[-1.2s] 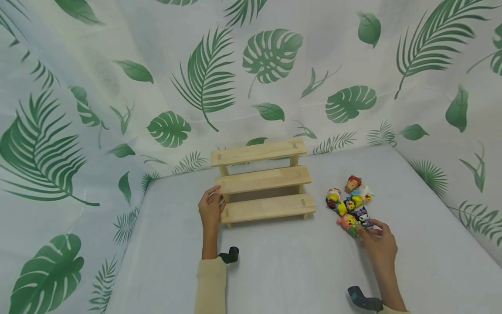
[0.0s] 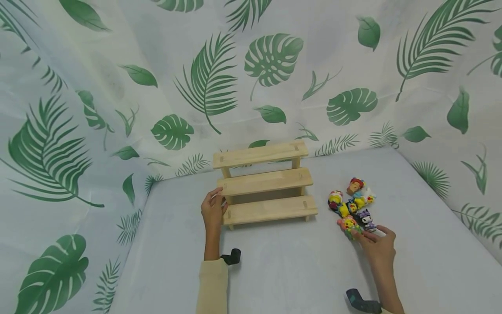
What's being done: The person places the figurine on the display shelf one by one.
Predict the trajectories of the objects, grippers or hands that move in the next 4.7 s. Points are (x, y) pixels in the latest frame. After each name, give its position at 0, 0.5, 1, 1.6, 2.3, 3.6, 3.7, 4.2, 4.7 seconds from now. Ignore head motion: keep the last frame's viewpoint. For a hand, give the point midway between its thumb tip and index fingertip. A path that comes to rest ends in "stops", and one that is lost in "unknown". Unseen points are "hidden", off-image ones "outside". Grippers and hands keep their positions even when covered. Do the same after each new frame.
pink-hooded yellow and green figurine: (350, 227) (348, 226) (347, 227) (347, 226) (347, 226) (326, 194) (325, 193) (310, 176) (294, 154)
right hand: (376, 228) (361, 230) (362, 228) (360, 226) (359, 228) (333, 193) (330, 191) (316, 176) (302, 155)

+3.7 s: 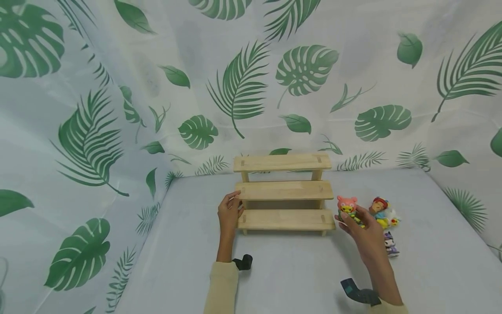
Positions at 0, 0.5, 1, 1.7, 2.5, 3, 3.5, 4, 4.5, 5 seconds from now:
pink-hooded yellow and green figurine: (347, 208) (334, 189) (319, 165) (290, 155) (268, 152) (263, 152) (259, 152) (255, 153) stops
right hand: (353, 206) (339, 190) (326, 167) (297, 157) (276, 153) (271, 154) (267, 153) (264, 154) stops

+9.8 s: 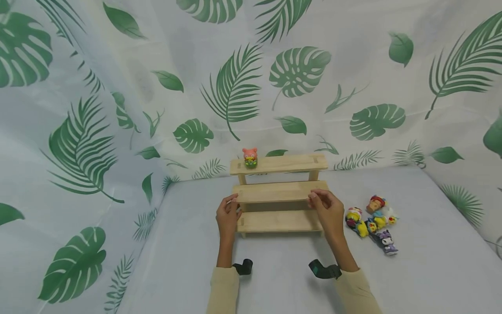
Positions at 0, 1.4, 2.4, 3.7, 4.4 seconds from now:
purple and black Kuromi figurine: (387, 242) (387, 242) (387, 241) (396, 242) (397, 241)
right hand: (319, 192) (411, 239) (398, 241) (405, 241) (405, 240)

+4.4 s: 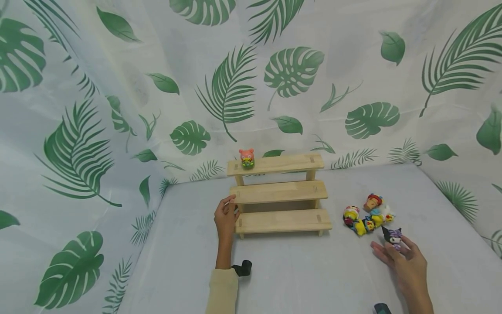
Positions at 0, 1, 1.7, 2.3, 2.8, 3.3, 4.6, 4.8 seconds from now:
purple and black Kuromi figurine: (394, 239) (389, 238) (377, 226) (362, 212) (350, 187) (334, 169) (302, 152) (300, 153)
right hand: (402, 238) (398, 235) (386, 227) (369, 209) (354, 187) (339, 169) (309, 152) (307, 153)

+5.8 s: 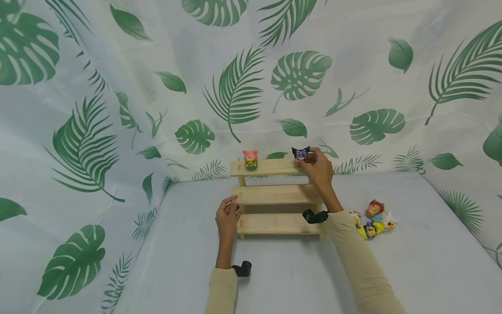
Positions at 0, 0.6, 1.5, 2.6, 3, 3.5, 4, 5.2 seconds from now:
right hand: (309, 155) (308, 156) (308, 156) (311, 159) (321, 162) (341, 186) (374, 224) (371, 230)

